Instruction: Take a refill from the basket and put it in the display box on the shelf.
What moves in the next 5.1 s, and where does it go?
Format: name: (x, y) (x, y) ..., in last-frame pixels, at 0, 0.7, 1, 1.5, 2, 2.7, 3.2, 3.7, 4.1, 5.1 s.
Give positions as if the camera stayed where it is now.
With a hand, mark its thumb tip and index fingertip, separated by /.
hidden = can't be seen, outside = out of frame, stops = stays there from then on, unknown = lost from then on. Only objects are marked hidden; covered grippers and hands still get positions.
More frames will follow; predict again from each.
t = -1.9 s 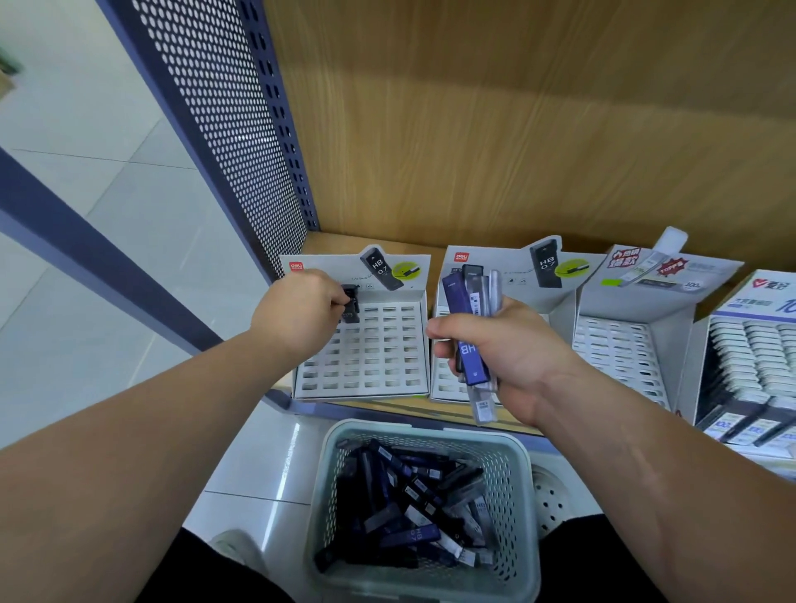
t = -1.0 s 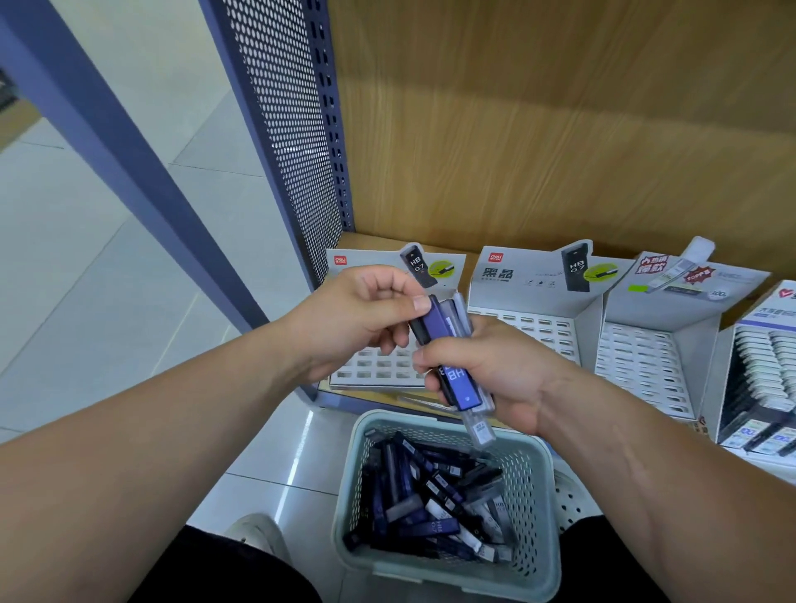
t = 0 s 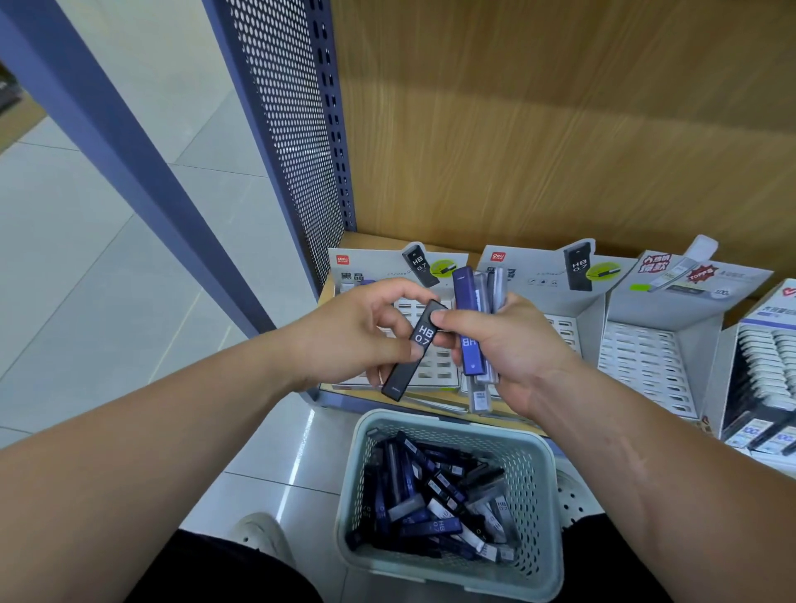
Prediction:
black lead refill case: (414, 349) (382, 303) (388, 299) (389, 305) hidden hidden (387, 309) stops
blue lead refill case: (469, 321) (493, 318) (502, 318) (506, 318) (493, 327) (404, 306) (366, 372) (351, 324) (357, 296) (369, 296)
bunch of lead refill cases: (483, 331) (507, 328) (518, 327) (521, 328) (508, 332) (471, 346) (428, 344) (467, 337) (488, 330) (506, 326)
left hand: (421, 357)/(439, 307) (381, 288)/(382, 277) (376, 298)/(382, 295) (377, 298)/(384, 293) (416, 286)/(405, 303) (373, 287)/(379, 275) (373, 374)/(386, 334) (350, 302)/(360, 285) (347, 290)/(361, 274) (349, 288)/(358, 285)
right hand: (428, 316)/(445, 300) (455, 313)/(466, 304) (465, 312)/(479, 301) (469, 313)/(483, 303) (448, 322)/(469, 312) (414, 332)/(429, 323) (376, 322)/(396, 320) (418, 312)/(433, 314) (436, 309)/(450, 311) (455, 308)/(472, 311)

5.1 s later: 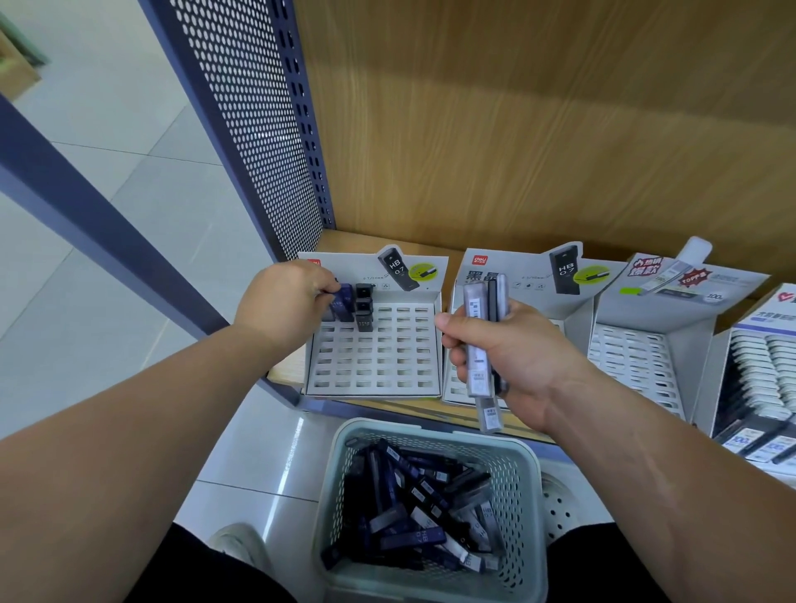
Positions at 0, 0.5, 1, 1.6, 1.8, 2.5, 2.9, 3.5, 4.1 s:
clear lead refill case: hidden hidden (444, 373) (399, 334) (382, 326) (321, 309) (323, 309) hidden hidden
clear lead refill case: hidden hidden hidden hidden hidden (456, 343) (462, 339) (459, 335) (426, 341)
black lead refill case: hidden hidden hidden hidden hidden hidden (485, 324) (483, 315) (456, 343)
bunch of lead refill cases: (485, 341) (483, 335) (475, 323) (467, 330) (450, 340) (469, 333) (476, 331) (477, 322) (462, 339)
left hand: (323, 294)/(332, 290) (389, 292)/(376, 312) (436, 391)/(440, 396) (370, 342)/(377, 325) (347, 322)/(358, 307) (303, 308)/(308, 310) (307, 305)/(316, 312) (441, 366)/(417, 360) (407, 377)/(401, 352)
right hand: (431, 320)/(448, 324) (433, 299)/(448, 310) (436, 280)/(437, 286) (421, 315)/(429, 309) (404, 328)/(417, 321) (421, 313)/(430, 319) (425, 308)/(436, 312) (425, 277)/(442, 293) (409, 279)/(427, 304)

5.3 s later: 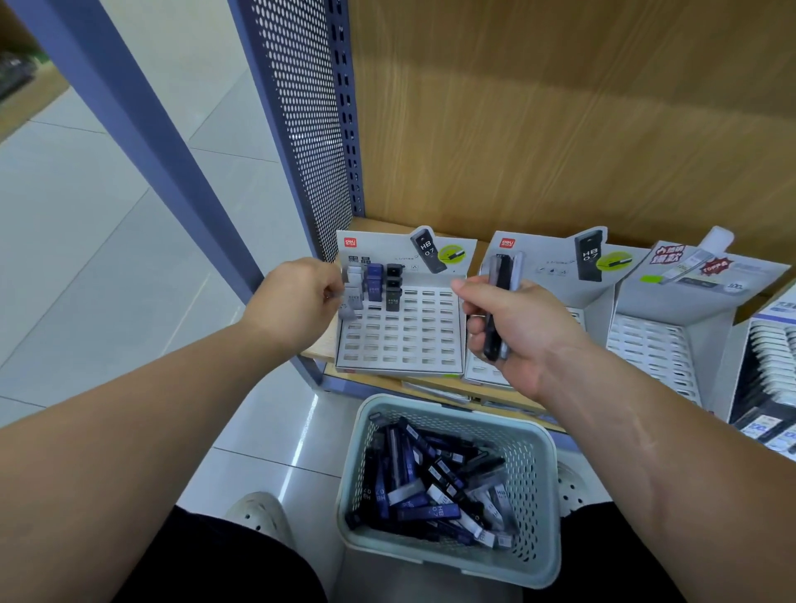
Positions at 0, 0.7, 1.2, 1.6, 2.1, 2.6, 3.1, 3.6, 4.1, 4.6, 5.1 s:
clear lead refill case: (345, 302) (357, 296) (356, 293) (355, 290) hidden hidden hidden hidden hidden hidden hidden
black lead refill case: (498, 308) (497, 307) (493, 307) (486, 299) (450, 288) (443, 275) (381, 307) (388, 305) stops
clear lead refill case: hidden hidden hidden hidden hidden hidden (510, 316) (516, 311) (498, 309) (482, 291) (430, 297)
clear lead refill case: hidden hidden hidden hidden hidden hidden (524, 314) (532, 309) (521, 310) (507, 311) (499, 314)
bunch of lead refill cases: (501, 308) (503, 306) (499, 306) (496, 300) (484, 311) (491, 310) (518, 315) (524, 310) (511, 310) hidden hidden
left hand: (336, 291)/(338, 295) (340, 296)/(342, 299) (378, 290)/(369, 299) (478, 358)/(455, 350) (421, 301)/(425, 276) (415, 288)/(418, 261) (366, 294)/(380, 287) (378, 294)/(389, 289) (382, 295)/(388, 295) (463, 305)/(460, 318) (390, 311)/(398, 300)
right hand: (449, 285)/(461, 286) (450, 283)/(461, 284) (468, 252)/(474, 287) (484, 241)/(468, 275) (466, 248)/(454, 282) (464, 249)/(459, 286) (491, 265)/(490, 299) (497, 259)/(496, 294) (496, 270)/(479, 290) (488, 259)/(461, 268) (444, 298)/(448, 297)

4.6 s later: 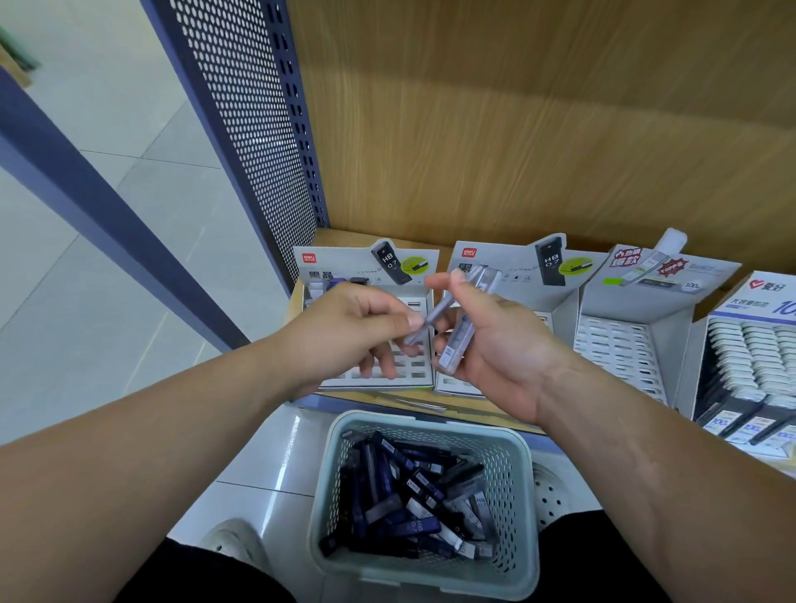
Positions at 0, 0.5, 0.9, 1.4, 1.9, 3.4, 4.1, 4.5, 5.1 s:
clear lead refill case: (442, 307) (392, 313) (316, 326) (315, 325) (317, 325) hidden hidden hidden hidden
clear lead refill case: (468, 326) (464, 326) (440, 343) (451, 339) (452, 335) (309, 341) (315, 334) stops
left hand: (423, 323)/(421, 336) (349, 331)/(356, 320) (295, 315)/(297, 309) (298, 329)/(308, 327) (304, 319)/(315, 318) (286, 327)/(293, 331) (304, 318)/(301, 326) (313, 322)/(310, 331) (310, 322)/(303, 333)
right hand: (446, 273)/(419, 284) (404, 315)/(408, 313) (381, 310)/(390, 317) (412, 291)/(406, 318) (422, 278)/(409, 311) (381, 323)/(388, 356) (403, 396)/(408, 368) (405, 389)/(409, 367) (405, 389)/(409, 368)

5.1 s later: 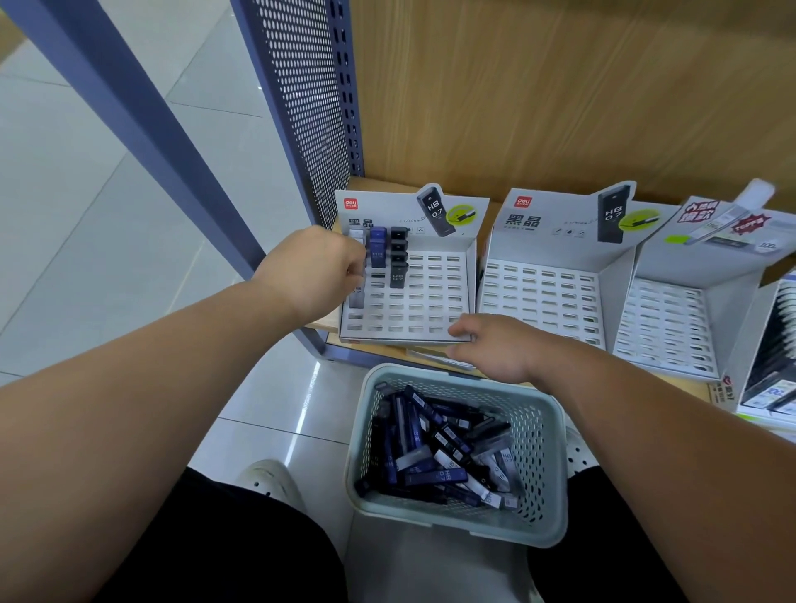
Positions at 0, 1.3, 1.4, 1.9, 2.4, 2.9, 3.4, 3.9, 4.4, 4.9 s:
bunch of black and blue refill cases: hidden hidden hidden hidden (393, 437) (394, 441) (394, 443) (408, 445) (445, 456) (504, 486)
clear lead refill case: hidden hidden hidden hidden hidden hidden hidden hidden (407, 407) (445, 405)
left hand: (351, 271)/(345, 283) (350, 429)/(351, 439) (359, 426)/(356, 444) (359, 429)/(353, 444) (360, 427)/(354, 442) (359, 426)/(353, 442) (358, 426)/(353, 442) (359, 426)/(353, 444) (386, 392)/(381, 387) (427, 396)/(434, 394)
right hand: (444, 344)/(447, 325) (415, 443)/(442, 400) (410, 435)/(436, 398) (371, 441)/(401, 413) (369, 443)/(393, 410) (371, 444)/(383, 417) (368, 446)/(382, 421) (387, 443)/(393, 428) (424, 471)/(418, 456) (482, 510)/(439, 462)

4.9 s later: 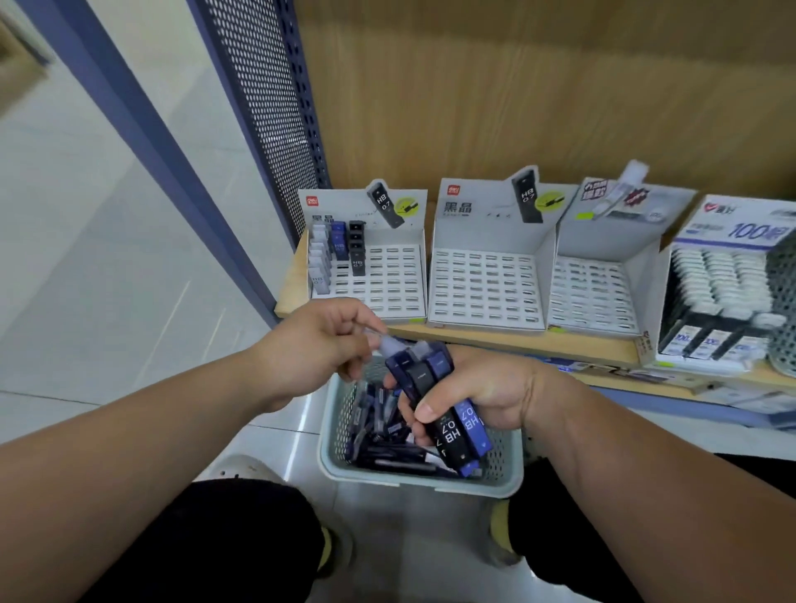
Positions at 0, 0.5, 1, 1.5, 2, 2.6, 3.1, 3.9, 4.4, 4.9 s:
bunch of black and blue refill cases: (438, 404) (482, 381) (508, 287) (453, 259) (431, 276) (437, 283) (442, 281) (443, 281) (441, 279) (435, 262)
clear lead refill case: (388, 344) (401, 302) (405, 238) (390, 237) (370, 279) (311, 282) (313, 271) (317, 273) (318, 275) (313, 252)
left hand: (374, 342)/(380, 339) (368, 283)/(379, 283) (374, 269)/(366, 265) (366, 272)/(361, 268) (382, 281)/(395, 255) (312, 258)/(309, 252) (303, 277)/(300, 272) (305, 278)/(305, 275) (309, 278)/(317, 278) (409, 273)/(396, 287)
right hand: (418, 421)/(385, 393) (453, 399)/(398, 365) (459, 283)/(466, 265) (416, 255)/(422, 235) (398, 277)/(391, 256) (402, 277)/(405, 261) (406, 277)/(406, 261) (408, 278)/(411, 261) (406, 275)/(406, 261) (400, 246)/(418, 238)

